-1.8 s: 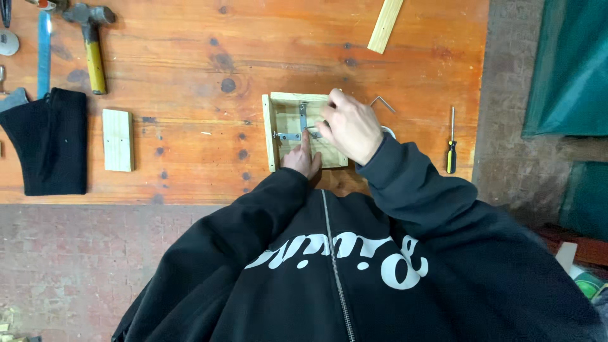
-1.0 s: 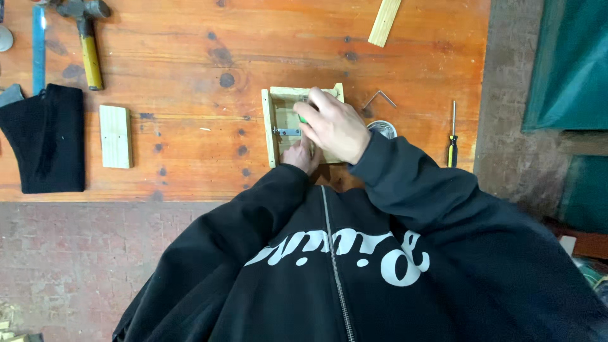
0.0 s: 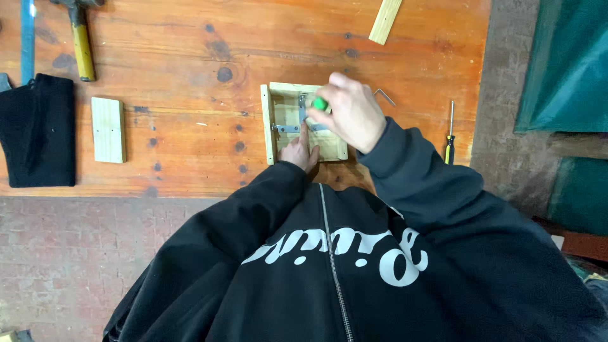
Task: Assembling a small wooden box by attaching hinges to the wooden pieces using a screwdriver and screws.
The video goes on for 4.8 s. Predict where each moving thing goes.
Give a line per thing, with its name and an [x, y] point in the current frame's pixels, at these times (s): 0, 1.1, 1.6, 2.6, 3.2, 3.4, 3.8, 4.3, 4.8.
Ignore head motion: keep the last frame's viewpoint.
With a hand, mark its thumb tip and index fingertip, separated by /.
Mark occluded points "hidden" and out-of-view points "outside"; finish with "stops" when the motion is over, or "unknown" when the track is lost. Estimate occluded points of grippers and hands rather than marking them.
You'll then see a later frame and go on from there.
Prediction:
green and black screwdriver: [316, 107] [313, 107] [311, 108] [311, 113] [338, 107] [349, 105] [391, 155] [352, 129] [350, 116]
left hand: [318, 148]/[304, 124] [318, 149]/[304, 125] [317, 149]/[304, 125] [316, 150]/[304, 126] [318, 150]/[304, 125] [318, 152]/[309, 127] [349, 155]/[354, 138] [371, 149]/[376, 135] [381, 157]/[385, 141]
right hand: [311, 112]/[322, 103] [309, 107]/[316, 95] [321, 109]/[312, 105] [312, 120]/[316, 110] [305, 107]/[323, 110] [348, 105]/[362, 104] [384, 167]/[393, 157] [359, 164]/[362, 161] [379, 143]/[377, 144]

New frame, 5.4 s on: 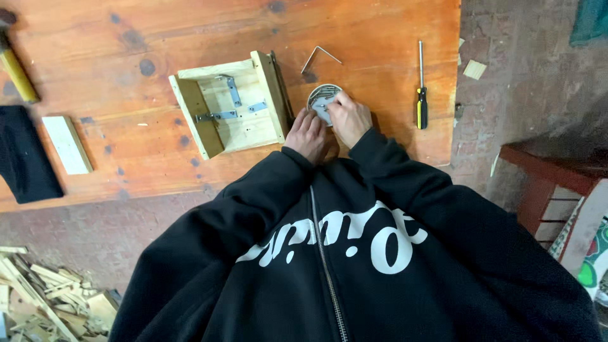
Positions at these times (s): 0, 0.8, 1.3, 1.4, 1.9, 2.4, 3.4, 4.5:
small metal screw: hidden [238, 123] [199, 97] [207, 96] hidden hidden hidden hidden
left hand: [326, 132]/[323, 119] [258, 124]/[262, 114] [243, 137]/[230, 94] [246, 137]/[235, 102] [259, 136]/[241, 102] [258, 138]/[242, 104] [252, 137]/[242, 106] [252, 128]/[238, 103]
right hand: [327, 111]/[330, 111] [263, 118]/[262, 113] [227, 90]/[227, 90] [234, 88]/[234, 88] [237, 86]/[235, 87] [235, 86]/[245, 88] [221, 90]/[224, 89] [291, 113]/[305, 99]

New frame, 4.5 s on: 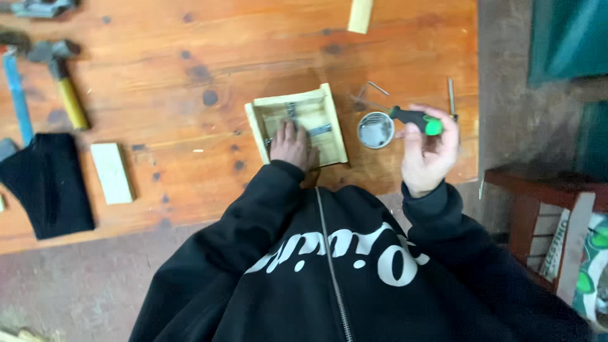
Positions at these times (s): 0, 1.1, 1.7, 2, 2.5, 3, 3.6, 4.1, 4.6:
green and black screwdriver: [407, 117] [298, 101] [296, 103] [296, 109] [296, 109] [292, 104] [296, 108] [301, 104] [302, 110]
left hand: [312, 150]/[302, 127] [324, 146]/[292, 117] [321, 150]/[292, 119] [320, 150]/[292, 119] [318, 153]/[298, 126] stops
right hand: [411, 124]/[429, 111] [297, 103]/[296, 83] [307, 108]/[298, 78] [300, 117]/[290, 91] [301, 115]/[293, 96] [305, 103]/[289, 96] [294, 112]/[302, 104] [304, 95]/[321, 99] [315, 110]/[305, 103]

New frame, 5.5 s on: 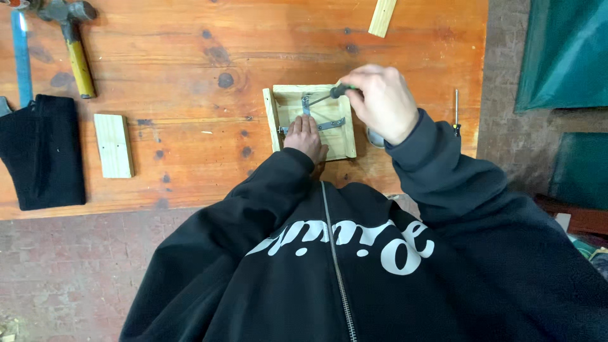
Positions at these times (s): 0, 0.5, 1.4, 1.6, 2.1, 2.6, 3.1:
right hand: [349, 89]/[342, 80] [341, 94]/[346, 84] [346, 100]/[340, 92] [345, 96]/[337, 98] [344, 98]/[340, 100] [344, 89]/[348, 90] [340, 96]/[345, 90]

